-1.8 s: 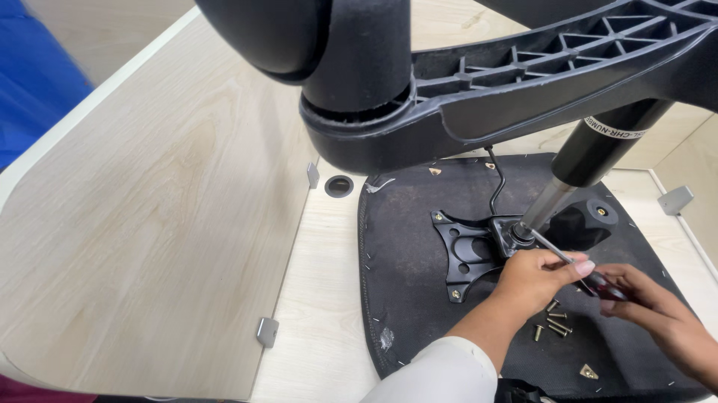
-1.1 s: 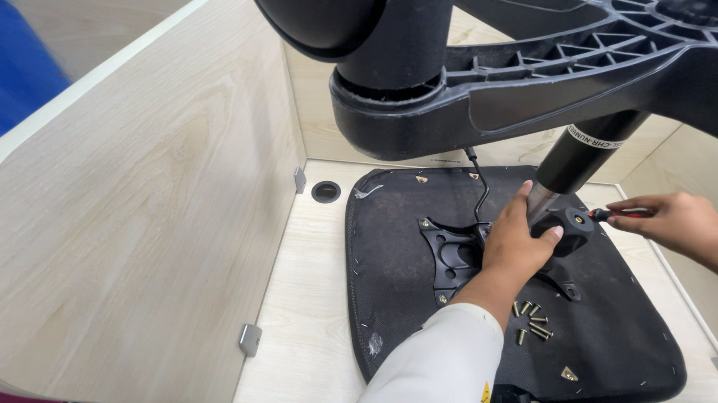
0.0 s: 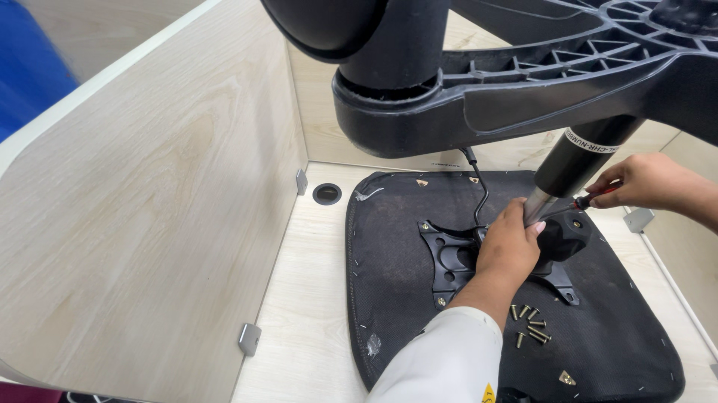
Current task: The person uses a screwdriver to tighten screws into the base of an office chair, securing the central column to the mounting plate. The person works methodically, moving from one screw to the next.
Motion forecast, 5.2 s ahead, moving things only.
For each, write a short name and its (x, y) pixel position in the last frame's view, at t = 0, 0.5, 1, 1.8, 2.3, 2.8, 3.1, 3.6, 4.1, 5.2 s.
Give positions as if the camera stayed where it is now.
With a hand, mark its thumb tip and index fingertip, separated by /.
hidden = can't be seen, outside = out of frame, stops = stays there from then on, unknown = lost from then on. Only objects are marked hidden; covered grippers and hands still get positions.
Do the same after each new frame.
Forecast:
red and black handled screwdriver: (582, 203) (582, 197) (583, 196) hidden hidden (593, 187) hidden hidden hidden hidden
right hand: (596, 209)/(603, 195) (596, 200)/(596, 189) (591, 196)/(584, 179) (577, 187)/(581, 177) (582, 189)/(577, 180) (580, 199)/(575, 180) (584, 194)/(583, 177) (581, 189)/(593, 175) (586, 184)/(592, 170) (580, 187)/(586, 181)

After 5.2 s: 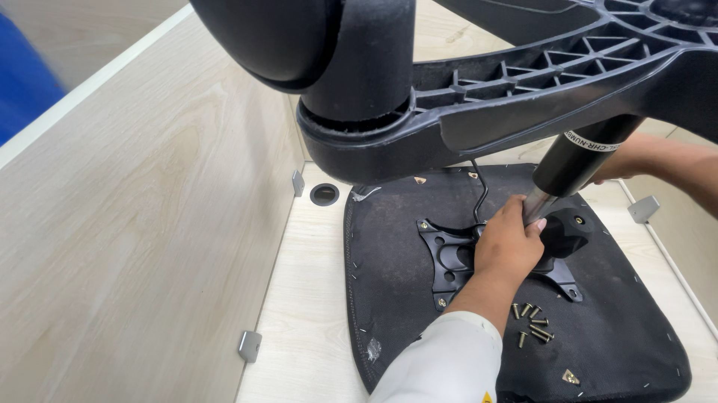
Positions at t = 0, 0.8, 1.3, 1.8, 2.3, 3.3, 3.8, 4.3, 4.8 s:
left hand: (541, 222)/(522, 201) (545, 217)/(524, 198) (556, 209)/(532, 207) stops
right hand: (577, 180)/(583, 174) (593, 184)/(588, 167) (580, 193)/(572, 164) (600, 195)/(586, 182) (572, 183)/(577, 171) (569, 177)/(571, 168) (585, 187)/(581, 174) (586, 196)/(574, 187) (580, 181)/(581, 170)

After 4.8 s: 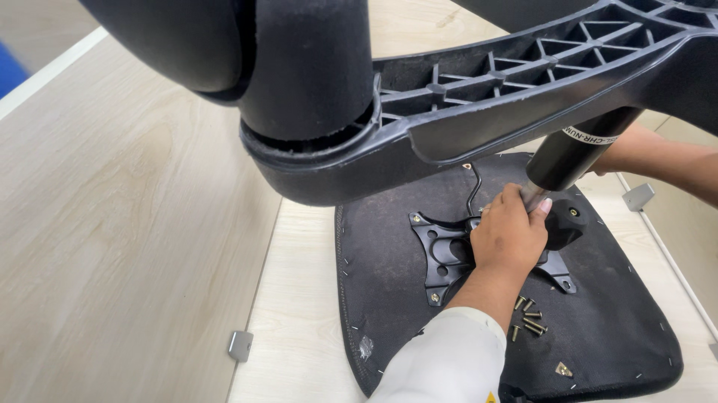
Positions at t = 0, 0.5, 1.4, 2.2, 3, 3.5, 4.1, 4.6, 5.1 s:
right hand: (574, 172)/(575, 161) (574, 181)/(572, 168) (568, 153)/(575, 136) (571, 187)/(561, 170) (566, 186)/(549, 165) (564, 147)/(572, 157) (578, 156)/(580, 145) (574, 166)/(574, 153) (588, 155)/(598, 147)

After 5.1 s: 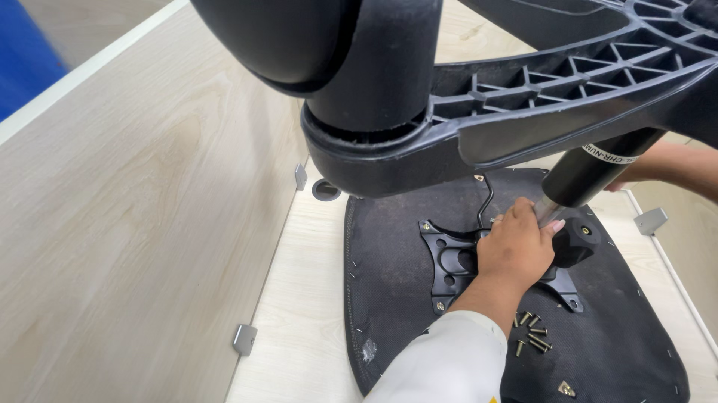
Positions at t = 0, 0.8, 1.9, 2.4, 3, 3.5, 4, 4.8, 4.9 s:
right hand: (596, 180)/(606, 172) (589, 172)/(599, 176) (587, 214)/(577, 194) (574, 186)/(579, 177) (585, 184)/(593, 181) (594, 186)/(590, 180) (604, 191)/(594, 185) (602, 177)/(601, 181) (596, 192)/(594, 181)

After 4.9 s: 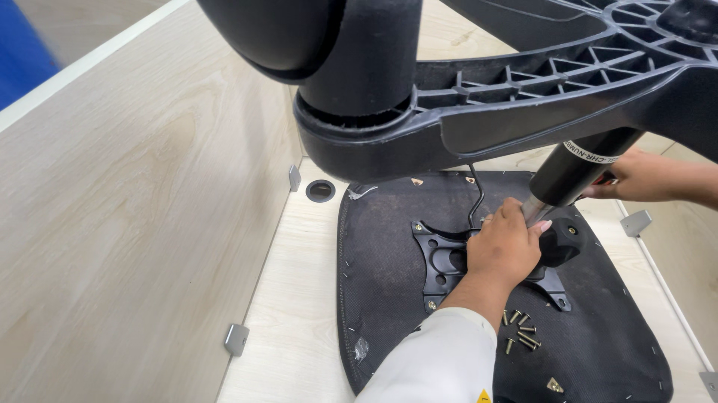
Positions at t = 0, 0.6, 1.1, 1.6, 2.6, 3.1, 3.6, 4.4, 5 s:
red and black handled screwdriver: (587, 191) (578, 199) (574, 197) (578, 196) hidden hidden hidden (586, 196) (571, 215)
right hand: (588, 191)/(586, 180) (590, 190)/(593, 182) (586, 190)/(585, 184) (585, 183)/(579, 178) (538, 177)/(562, 169) (558, 188)/(562, 181) (554, 191)/(566, 180) (580, 200)/(577, 197) (583, 222)/(593, 200)

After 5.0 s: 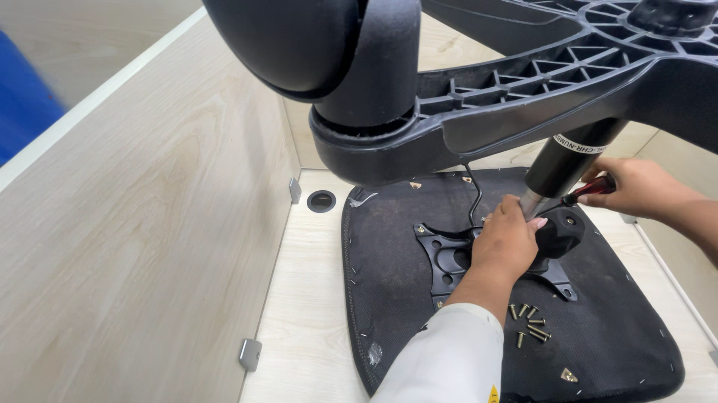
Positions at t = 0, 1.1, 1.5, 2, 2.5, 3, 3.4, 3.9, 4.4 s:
red and black handled screwdriver: (570, 199) (598, 269) (513, 260) (499, 254) (501, 256) (507, 267) (475, 262) (484, 250) (484, 246)
left hand: (543, 219)/(518, 208) (555, 291)/(535, 262) (538, 260)/(530, 265) (524, 252)/(516, 260) (525, 256)/(518, 260) (526, 258)/(518, 267) (491, 274)/(473, 266) (481, 284)/(477, 264) (480, 278)/(475, 262)
right hand: (582, 205)/(591, 183) (585, 307)/(570, 284) (525, 317)/(531, 276) (538, 322)/(525, 304) (531, 318)/(533, 302) (550, 286)/(549, 279) (565, 290)/(576, 263) (568, 284)/(583, 266) (550, 314)/(557, 297)

